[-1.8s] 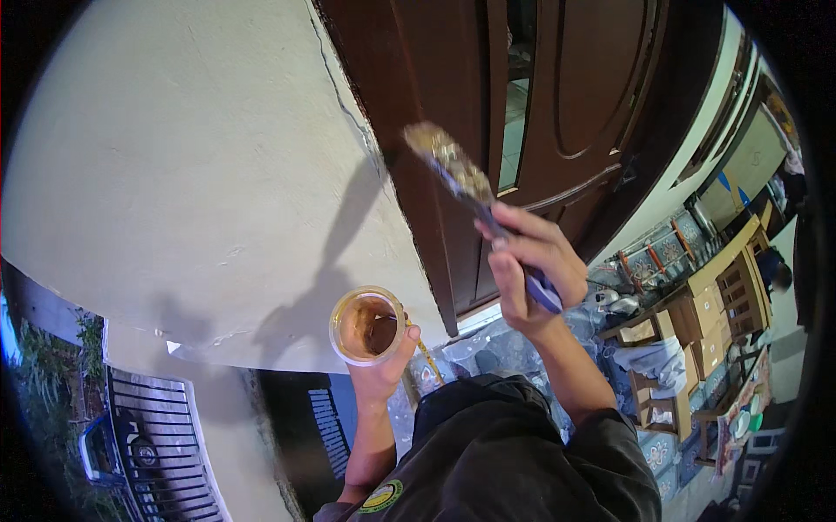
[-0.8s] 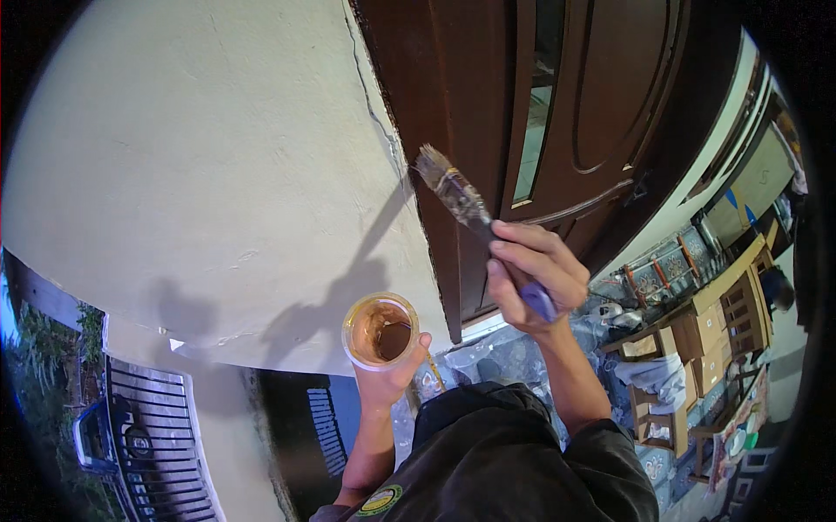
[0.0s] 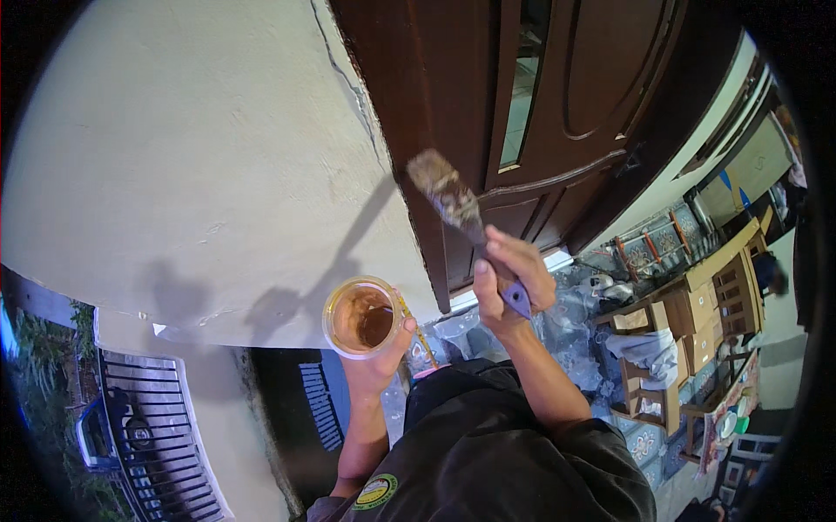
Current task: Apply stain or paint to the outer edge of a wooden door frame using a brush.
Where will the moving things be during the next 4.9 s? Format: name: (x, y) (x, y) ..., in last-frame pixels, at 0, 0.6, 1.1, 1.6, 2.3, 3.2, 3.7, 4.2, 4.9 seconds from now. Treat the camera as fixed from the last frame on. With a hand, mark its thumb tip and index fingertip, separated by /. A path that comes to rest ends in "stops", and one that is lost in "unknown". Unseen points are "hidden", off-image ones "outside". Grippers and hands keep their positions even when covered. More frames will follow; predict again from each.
paintbrush with purple handle: (472, 230) (464, 182) (462, 172) (470, 292) (534, 375) outside outside outside (542, 490)
clear plastic cup of brown stain: (363, 317) (376, 311) (375, 338) (413, 353) (490, 412) (507, 502) (519, 497) (506, 509) (491, 463)
left hand: (411, 318)/(379, 289) (422, 315)/(390, 288) (418, 342)/(385, 320) (460, 348)/(425, 336) (522, 394)/(494, 388) (535, 490)/(506, 492) (538, 488)/(516, 490) (524, 502)/(509, 501) (510, 452)/(488, 451)
right hand: (477, 258)/(488, 244) (472, 221)/(481, 208) (466, 210)/(478, 200) (479, 301)/(482, 292) (535, 380)/(535, 372) outside/(577, 521) outside outside (544, 493)/(553, 488)

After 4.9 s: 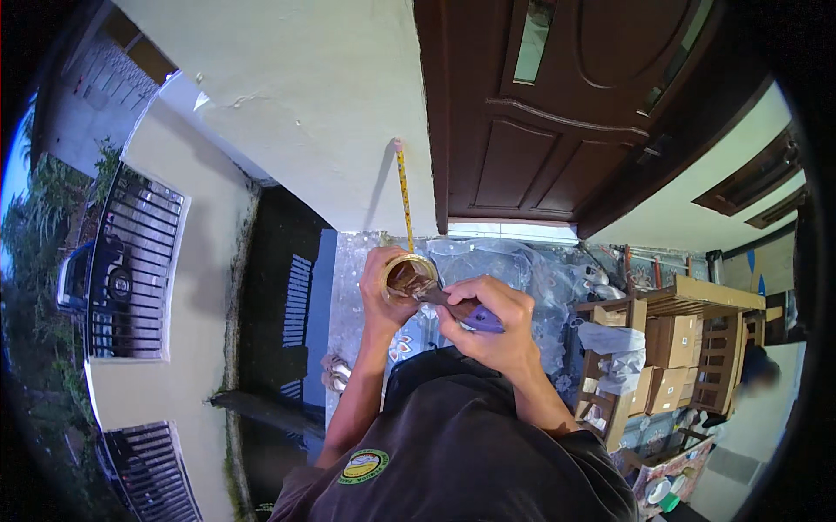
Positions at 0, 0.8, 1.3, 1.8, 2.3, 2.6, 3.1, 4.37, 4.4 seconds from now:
paintbrush with purple handle: (444, 300) (405, 218) (430, 174) (464, 106) (438, 77) (439, 114) (447, 111) (439, 135) (439, 136)
clear plastic cup of brown stain: (409, 279) (383, 199) (393, 165) (391, 146) (352, 166) (350, 167) (345, 169) (344, 160) (345, 161)
left hand: (433, 282)/(410, 257) (412, 213)/(400, 186) (416, 182)/(406, 155) (419, 156)/(403, 137) (379, 173)/(367, 159) (376, 175)/(364, 158) (370, 177)/(359, 159) (371, 169)/(358, 153) (371, 170)/(359, 153)
right hand: (445, 313)/(457, 301) (406, 231)/(418, 219) (455, 197)/(452, 196) (472, 118)/(477, 116) (436, 90)/(442, 84) (437, 121)/(442, 114) (445, 118)/(452, 112) (434, 142)/(438, 136) (434, 141)/(439, 135)

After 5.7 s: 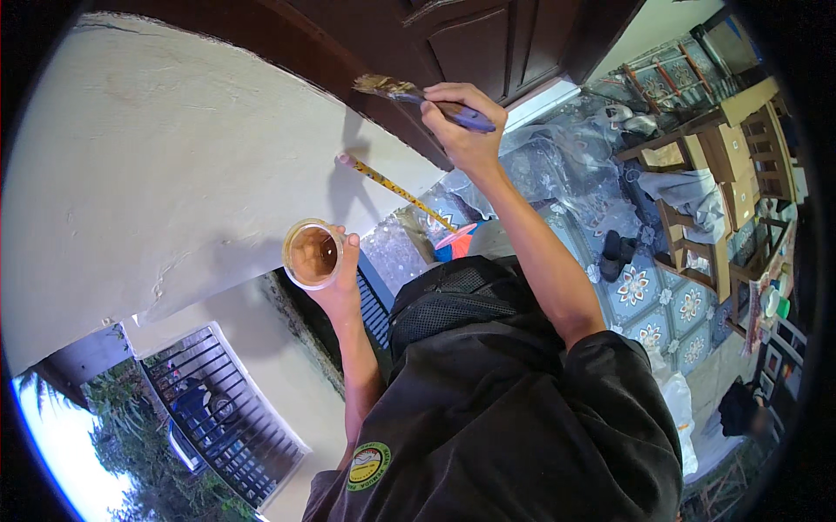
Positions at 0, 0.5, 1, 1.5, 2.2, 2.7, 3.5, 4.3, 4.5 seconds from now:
paintbrush with purple handle: (422, 99) (397, 119) (374, 116) (388, 138) (392, 128) (422, 152) (411, 147) (410, 149) (385, 135)
clear plastic cup of brown stain: (313, 254) (318, 257) (323, 280) (316, 291) (321, 288) (317, 290) (317, 286) stops
left hand: (352, 236)/(321, 227) (359, 240)/(327, 229) (364, 265)/(329, 251) (353, 275)/(327, 265) (359, 272)/(333, 262) (354, 272)/(331, 267) (354, 269)/(331, 262) stops
right hand: (421, 103)/(427, 91) (400, 134)/(404, 126) (377, 131)/(382, 123) (392, 154)/(397, 146) (388, 142)/(394, 129) (416, 156)/(421, 147) (412, 161)/(417, 152) (404, 161)/(410, 149) (386, 154)/(392, 143)

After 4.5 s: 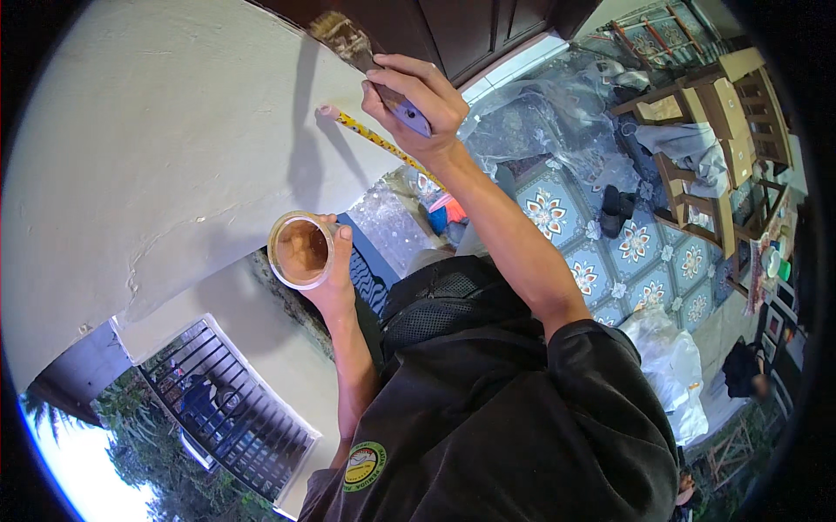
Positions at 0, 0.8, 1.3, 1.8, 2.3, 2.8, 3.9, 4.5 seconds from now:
paintbrush with purple handle: (371, 70) (378, 55) (419, 98) (363, 45) (420, 105) (367, 60) (379, 49) outside
right hand: (372, 93)/(380, 78) (378, 72)/(387, 57) (414, 103)/(418, 92) (363, 67)/(372, 48) (411, 111)/(416, 99) (368, 76)/(376, 61) (383, 69)/(394, 54) outside

